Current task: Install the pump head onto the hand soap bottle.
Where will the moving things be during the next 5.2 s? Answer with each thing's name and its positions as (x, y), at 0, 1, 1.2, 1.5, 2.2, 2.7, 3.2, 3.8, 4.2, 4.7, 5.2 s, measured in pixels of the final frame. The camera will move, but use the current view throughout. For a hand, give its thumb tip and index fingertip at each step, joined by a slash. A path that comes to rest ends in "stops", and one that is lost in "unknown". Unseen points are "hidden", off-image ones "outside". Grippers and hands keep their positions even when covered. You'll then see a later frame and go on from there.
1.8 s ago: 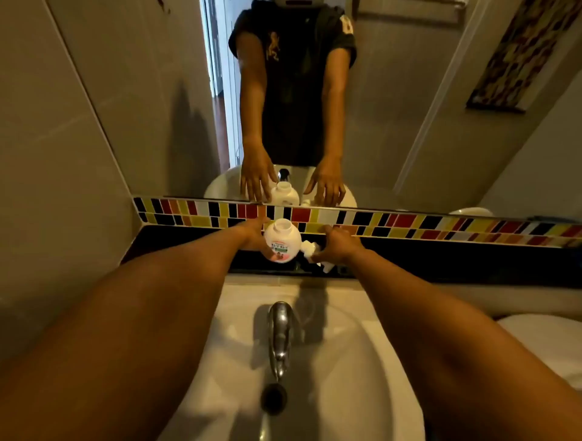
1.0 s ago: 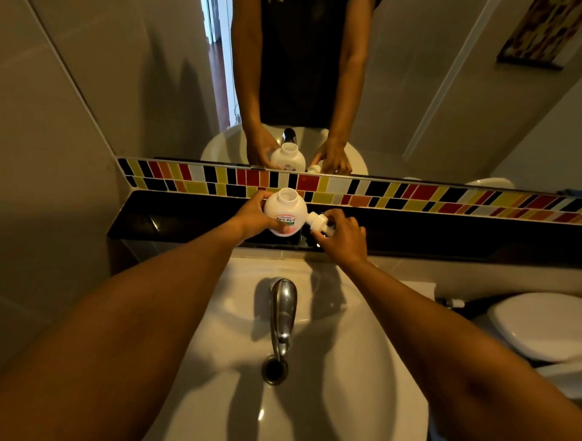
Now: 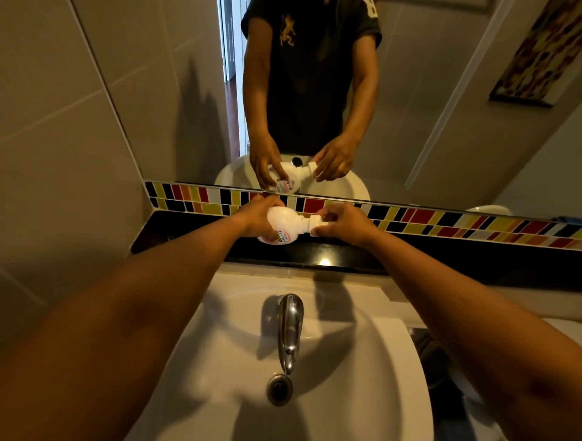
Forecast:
white hand soap bottle with pink label: (283, 225) (295, 226) (294, 227) (292, 229) (296, 226) (292, 228) (294, 225) stops
white pump head with tube: (319, 225) (323, 199) (323, 200) (321, 200) (325, 198) (321, 200) (322, 196) stops
left hand: (276, 240)/(283, 208) (296, 236)/(292, 213) (296, 237)/(292, 214) (293, 236)/(289, 216) (297, 234)/(295, 214) (292, 236)/(291, 216) (295, 234)/(292, 212) stops
right hand: (313, 233)/(317, 217) (311, 202)/(311, 205) (308, 198)/(310, 207) (309, 211)/(311, 207) (310, 201)/(310, 205) (310, 206)/(311, 208) (310, 207)/(310, 210) (312, 209)/(312, 205) (310, 205)/(312, 202) stops

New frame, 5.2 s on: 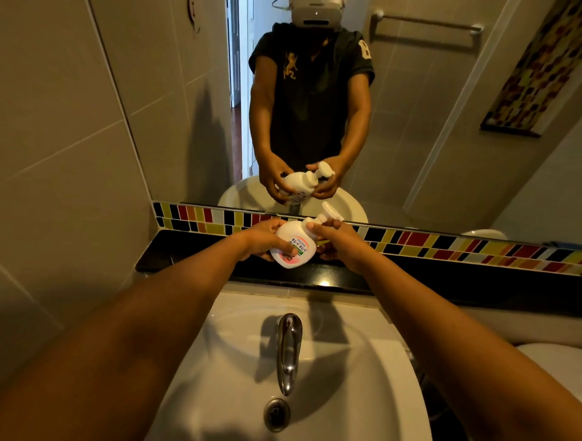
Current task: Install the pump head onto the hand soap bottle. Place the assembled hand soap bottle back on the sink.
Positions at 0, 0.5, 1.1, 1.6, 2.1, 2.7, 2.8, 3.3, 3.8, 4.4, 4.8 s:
white hand soap bottle with pink label: (294, 244) (295, 244) (305, 244) (308, 244) (312, 245) (304, 251) (301, 252) (294, 247) stops
white pump head with tube: (324, 218) (324, 217) (337, 217) (341, 216) (344, 219) (324, 222) (321, 225) (310, 220) (299, 221) stops
left hand: (295, 252)/(293, 231) (295, 253)/(293, 231) (304, 244)/(303, 236) (309, 245)/(309, 235) (317, 251)/(311, 230) (303, 257)/(302, 242) (302, 260)/(300, 243) (296, 260)/(288, 236) stops
right hand: (308, 224)/(311, 227) (309, 225)/(311, 227) (317, 217)/(316, 226) (319, 215)/(322, 220) (324, 219)/(331, 220) (330, 212)/(325, 220) (328, 210)/(320, 223) (320, 214)/(310, 218) (308, 210)/(300, 214) stops

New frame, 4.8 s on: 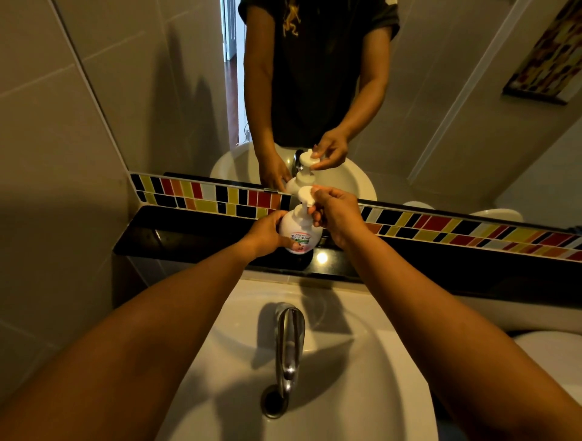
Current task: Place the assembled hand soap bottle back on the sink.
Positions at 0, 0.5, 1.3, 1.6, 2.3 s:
right hand: (316, 190)/(308, 194) (316, 189)/(308, 193) (328, 206)/(319, 212) (308, 252)/(319, 226) (309, 243)/(314, 224)

